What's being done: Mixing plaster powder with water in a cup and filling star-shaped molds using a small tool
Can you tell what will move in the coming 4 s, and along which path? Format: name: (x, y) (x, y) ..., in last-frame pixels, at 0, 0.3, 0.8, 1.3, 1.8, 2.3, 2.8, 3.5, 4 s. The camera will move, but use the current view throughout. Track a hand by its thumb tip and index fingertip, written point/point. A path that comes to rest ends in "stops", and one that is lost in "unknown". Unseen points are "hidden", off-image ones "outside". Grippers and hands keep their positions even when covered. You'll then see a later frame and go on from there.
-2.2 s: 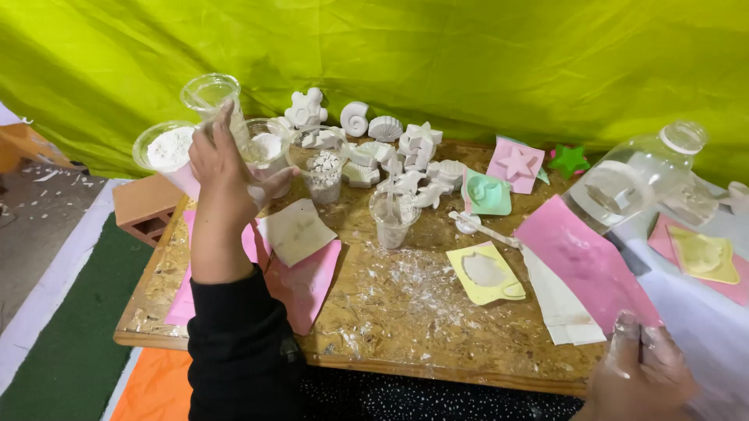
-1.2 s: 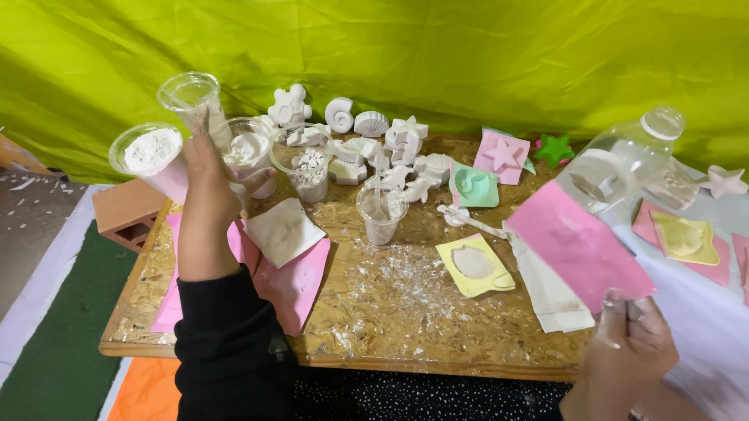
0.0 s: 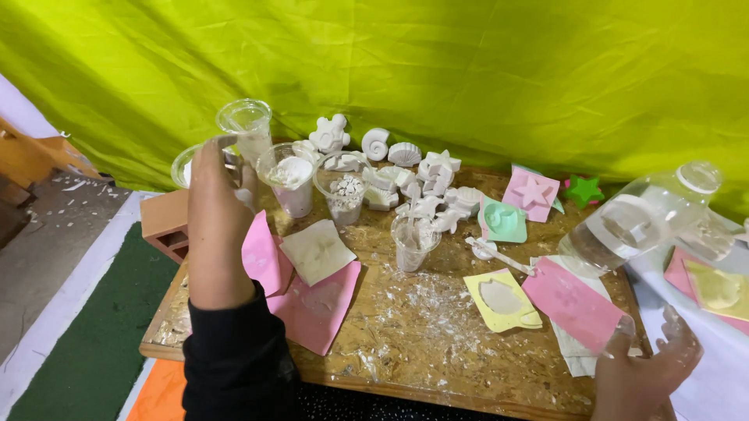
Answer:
clear cup partly filled with plaster powder: (289, 179) (289, 179) (289, 179) (289, 179) (289, 179) (286, 178) (285, 179) (258, 186) (371, 163)
small clear mixing cup: (414, 242) (414, 242) (414, 242) (414, 242) (414, 242) (414, 240) (423, 284) (424, 293) (424, 291)
clear plastic spoon: hidden hidden hidden (227, 89) (272, 158) (271, 155) (274, 154) (235, 162) (363, 133)
plaster-coated stirring spoon: (413, 225) (413, 225) (413, 225) (413, 225) (413, 225) (413, 225) (408, 261) (407, 274) (409, 274)
left hand: (241, 166)/(237, 143) (230, 110)/(223, 91) (182, 91)/(196, 84) (171, 95)/(197, 64) (259, 135)/(253, 105) (314, 190)/(234, 154) (317, 181)/(277, 154) (292, 190)/(229, 166) (403, 192)/(348, 129)
right hand: (627, 324)/(670, 311) (629, 321)/(666, 313) (630, 321)/(670, 314) (631, 320)/(672, 316) (623, 318)/(663, 312) (395, 266)/(445, 208) (418, 320)/(435, 239) (417, 337)/(423, 241) (505, 238)/(517, 192)

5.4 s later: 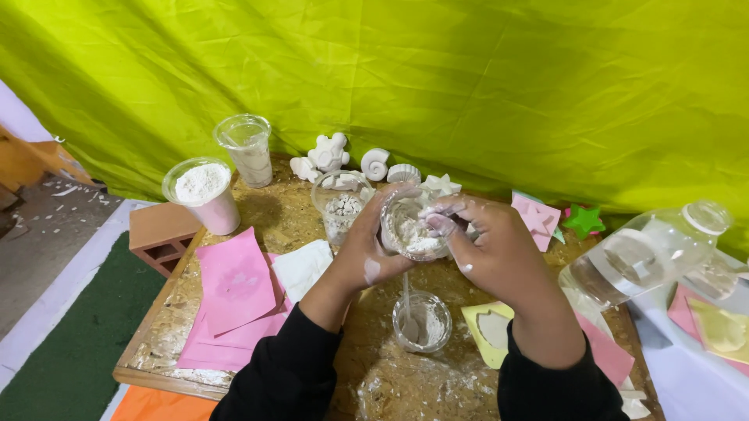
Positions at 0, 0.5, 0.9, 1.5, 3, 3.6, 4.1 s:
clear cup partly filled with plaster powder: (418, 225) (420, 225) (421, 226) (415, 226) (420, 231) (426, 244) (430, 247)
clear plastic spoon: (431, 220) (443, 222) (450, 222) (454, 220) (511, 299) (443, 249) (454, 243)
left hand: (421, 259)/(413, 187) (425, 257)/(413, 185) (423, 259)/(411, 191) (422, 257)/(411, 195) (427, 263)/(419, 200) (427, 275)/(429, 206) (430, 282)/(430, 215)
right hand: (438, 221)/(429, 218) (462, 206)/(459, 203) (463, 211)/(467, 217) (497, 205)/(498, 214) (540, 316)/(554, 303) (454, 252)/(458, 245) (472, 238)/(476, 240)

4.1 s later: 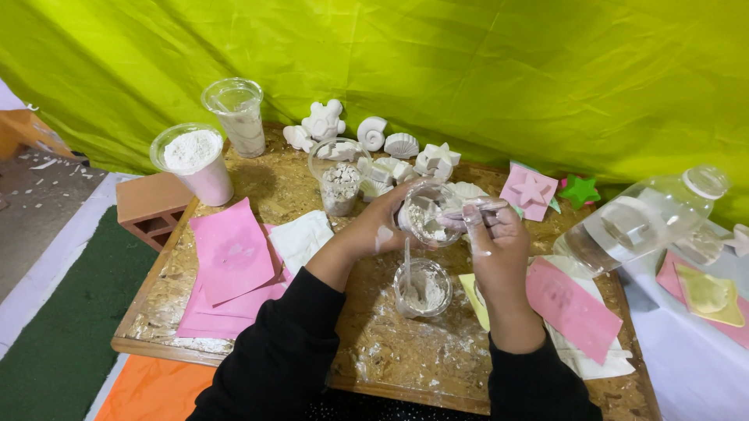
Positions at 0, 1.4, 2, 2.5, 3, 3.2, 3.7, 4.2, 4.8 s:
clear cup partly filled with plaster powder: (433, 215) (421, 206) (424, 207) (431, 215) (433, 211) (433, 210) (426, 204) (424, 202) (421, 195)
clear plastic spoon: (456, 212) (447, 267) (486, 236) (454, 225) (465, 212) (477, 206) (492, 223) (461, 260) (461, 210)
left hand: (433, 250)/(433, 183) (427, 236)/(421, 172) (429, 237)/(425, 175) (426, 248)/(432, 183) (434, 246)/(435, 175) (428, 244)/(429, 174) (424, 236)/(423, 170) (431, 234)/(422, 168) (425, 231)/(418, 163)
right hand: (475, 206)/(479, 209) (461, 260)/(456, 254) (516, 240)/(519, 229) (448, 230)/(451, 222) (502, 205)/(503, 203) (515, 201)/(518, 200) (532, 208)/(533, 206) (485, 261)/(483, 251) (474, 226)/(515, 178)

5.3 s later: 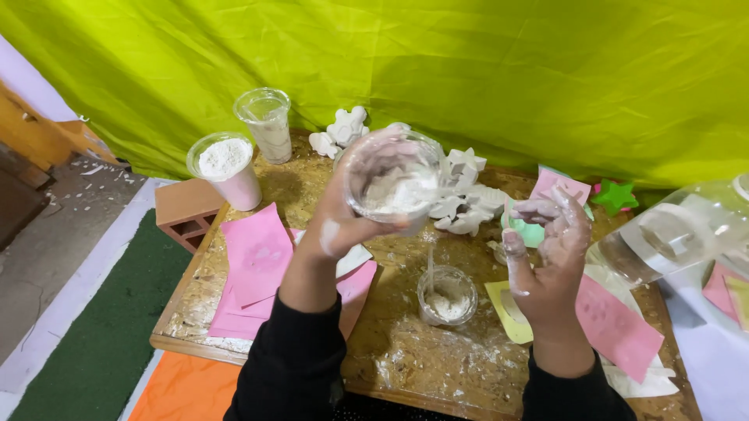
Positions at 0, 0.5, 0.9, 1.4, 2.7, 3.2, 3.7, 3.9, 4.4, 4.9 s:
clear cup partly filled with plaster powder: (396, 177) (295, 155) (294, 157) (295, 167) (300, 175) stops
small clear mixing cup: (446, 296) (446, 296) (446, 296) (446, 296) (446, 296) (445, 299) (532, 270) (523, 272) (506, 267) (505, 261)
clear plastic spoon: (427, 187) (326, 145) (325, 136) stops
plaster-coated stirring spoon: (431, 270) (431, 270) (431, 270) (431, 270) (431, 270) (431, 270) (520, 245) (516, 241) (496, 238) (491, 235)
clear plastic water bottle: (672, 234) (672, 234) (672, 234) (672, 234) (684, 226) (680, 229) (638, 224) (615, 228) (601, 229) (606, 226)
left hand: (409, 225)/(394, 129) (333, 169)/(267, 131) (309, 172)/(269, 138) (320, 174)/(257, 155) (365, 334)/(360, 307) (472, 354)/(422, 255) (558, 312)/(548, 246) (542, 318)/(543, 250) (529, 314)/(523, 245) (530, 300)/(519, 235)
right hand: (508, 235)/(559, 194) (512, 234)/(565, 193) (549, 222)/(598, 191) (687, 227)/(745, 230) (639, 212)/outside (646, 221)/outside (586, 217)/(700, 208) (568, 224)/(661, 208) (565, 248)/(628, 227) (576, 250)/(624, 224)

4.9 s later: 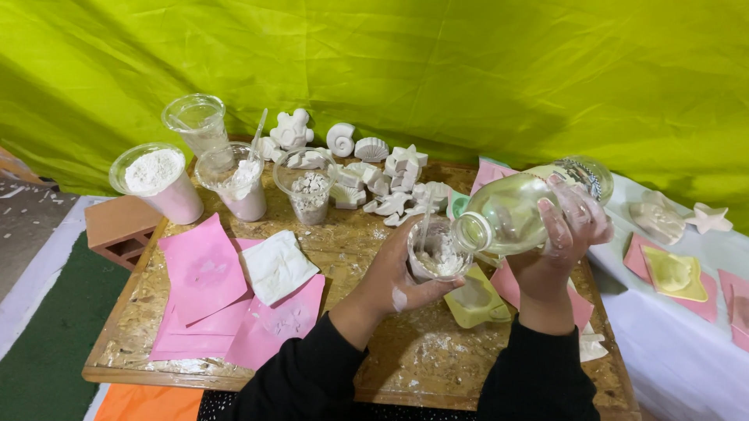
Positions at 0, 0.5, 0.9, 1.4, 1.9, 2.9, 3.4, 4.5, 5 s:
plaster-coated stirring spoon: (425, 226) (424, 225) (424, 224) (422, 224) (422, 224) (431, 229) (443, 230) (453, 250) (442, 260)
clear plastic water bottle: (529, 208) (533, 208) (533, 207) (533, 207) (532, 207) (585, 198) stops
left hand: (462, 285)/(450, 224) (460, 284)/(449, 223) (460, 281)/(448, 223) (460, 279)/(447, 221) (460, 280)/(445, 221) (456, 295)/(453, 230) (451, 301)/(449, 229) (453, 295)/(443, 230) (454, 288)/(434, 229)
right hand: (502, 233)/(540, 205) (512, 219)/(539, 207) (516, 218)/(541, 204) (513, 218)/(538, 204) (513, 216)/(538, 205) (548, 197)/(638, 181) (559, 196)/(642, 196) (454, 249)/(463, 237) (446, 260)/(445, 260)

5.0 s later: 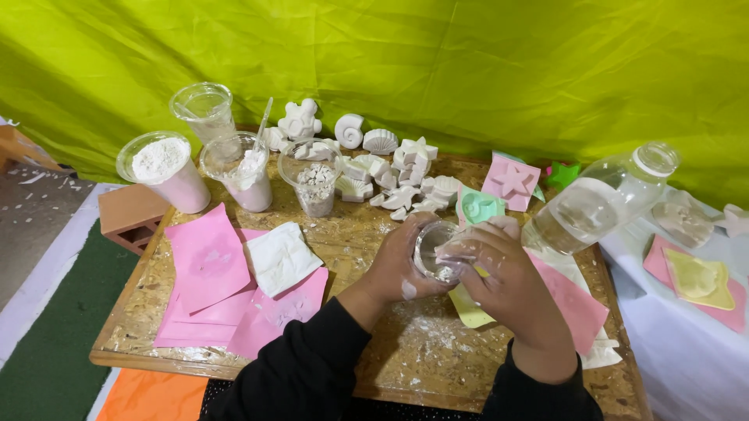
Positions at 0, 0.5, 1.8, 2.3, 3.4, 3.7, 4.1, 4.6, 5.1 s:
small clear mixing cup: (440, 251) (436, 249) (444, 256) (449, 257) stops
plaster-coated stirring spoon: (447, 257) (440, 266) (455, 258) (454, 265) (455, 263) (457, 263) (456, 270) (451, 273) (463, 267)
left hand: (460, 286)/(441, 224) (452, 283)/(437, 222) (452, 285)/(456, 223) (452, 285)/(460, 222) (453, 270)/(458, 227) (452, 269)/(460, 227) (459, 278)/(459, 233) (456, 287)/(460, 236) (456, 278)/(460, 236)
right hand: (451, 257)/(451, 257) (441, 267)/(441, 265) (464, 270)/(458, 255) (470, 281)/(464, 277) (467, 271)/(462, 265) (480, 273)/(473, 266) (477, 285)/(475, 290) (462, 285)/(453, 277) (496, 280)/(496, 282)

